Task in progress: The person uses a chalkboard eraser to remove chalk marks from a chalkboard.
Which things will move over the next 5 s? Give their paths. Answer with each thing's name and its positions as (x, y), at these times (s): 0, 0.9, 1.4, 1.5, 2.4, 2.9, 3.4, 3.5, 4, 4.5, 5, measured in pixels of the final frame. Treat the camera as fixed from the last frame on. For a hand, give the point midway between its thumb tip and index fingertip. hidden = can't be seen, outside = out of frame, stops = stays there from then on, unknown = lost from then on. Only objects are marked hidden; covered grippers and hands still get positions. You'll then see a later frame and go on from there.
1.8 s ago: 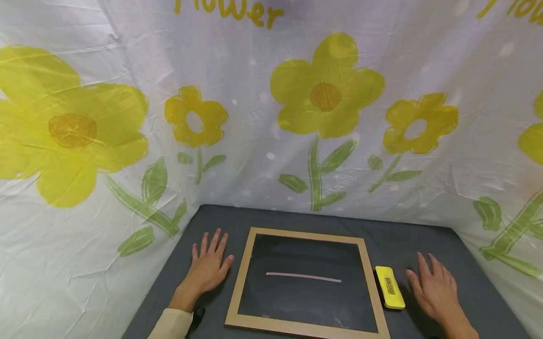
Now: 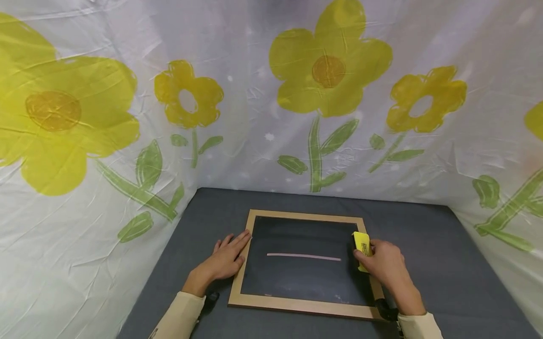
yellow chalkboard eraser: (363, 251) (354, 257) (348, 257) (346, 257) (321, 254) (304, 253) (288, 253) (286, 252) (275, 251) (266, 251) (262, 252)
right hand: (356, 251) (347, 257) (340, 258) (338, 257) (314, 252) (297, 250) (280, 248) (278, 247) (266, 247) (257, 246) (254, 247)

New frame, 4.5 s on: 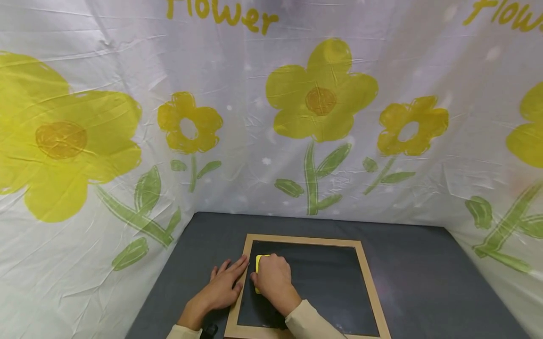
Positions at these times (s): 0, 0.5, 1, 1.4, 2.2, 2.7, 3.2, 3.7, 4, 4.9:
yellow chalkboard eraser: (263, 274) (259, 275) (260, 274) (268, 274) (297, 275) (318, 276) (335, 278) (351, 280) stops
right hand: (255, 270) (251, 270) (252, 270) (261, 268) (289, 273) (311, 274) (328, 276) (344, 277) stops

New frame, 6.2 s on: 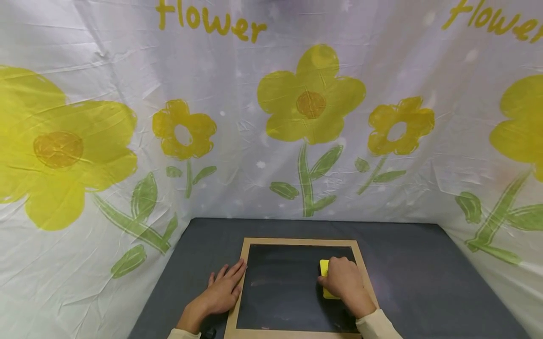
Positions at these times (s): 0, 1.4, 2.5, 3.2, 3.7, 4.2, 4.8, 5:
yellow chalkboard eraser: (329, 280) (296, 277) (277, 278) (266, 279) (266, 279) (270, 280) (286, 279) (293, 279)
right hand: (320, 274) (286, 272) (266, 273) (256, 274) (256, 274) (261, 275) (279, 276) (285, 275)

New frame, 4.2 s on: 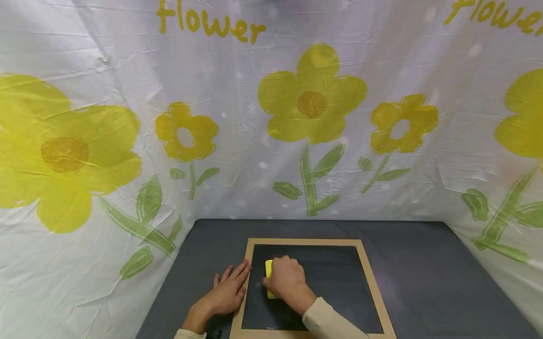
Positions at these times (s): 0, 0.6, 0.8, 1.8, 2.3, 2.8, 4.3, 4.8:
yellow chalkboard eraser: (274, 280) (290, 279) (297, 279) (326, 280) (340, 281) (351, 281) (359, 281) (352, 279)
right hand: (265, 275) (283, 276) (290, 275) (319, 277) (333, 277) (343, 278) (351, 277) (343, 277)

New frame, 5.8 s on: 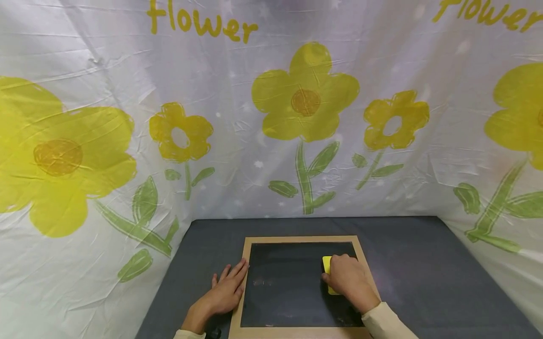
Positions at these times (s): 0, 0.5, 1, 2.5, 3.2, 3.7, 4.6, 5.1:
yellow chalkboard eraser: (333, 275) (324, 275) (318, 275) (301, 274) (297, 275) (291, 276) (279, 276) (280, 277)
right hand: (324, 273) (315, 273) (308, 272) (292, 272) (286, 272) (282, 273) (271, 274) (271, 272)

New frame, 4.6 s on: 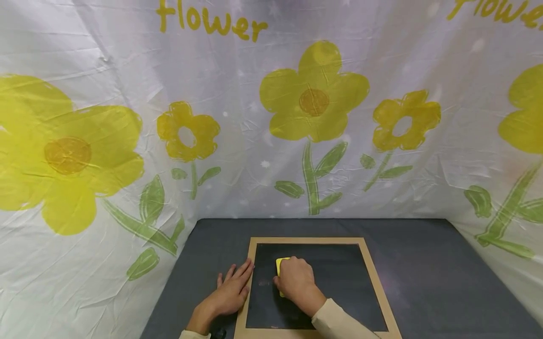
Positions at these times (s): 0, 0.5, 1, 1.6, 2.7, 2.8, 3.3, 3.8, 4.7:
yellow chalkboard eraser: (285, 277) (285, 278) (290, 278) (298, 277) (320, 277) (323, 277) (336, 278) (349, 277) (361, 278)
right hand: (276, 275) (277, 273) (281, 274) (291, 274) (312, 274) (315, 274) (327, 274) (341, 273) (353, 275)

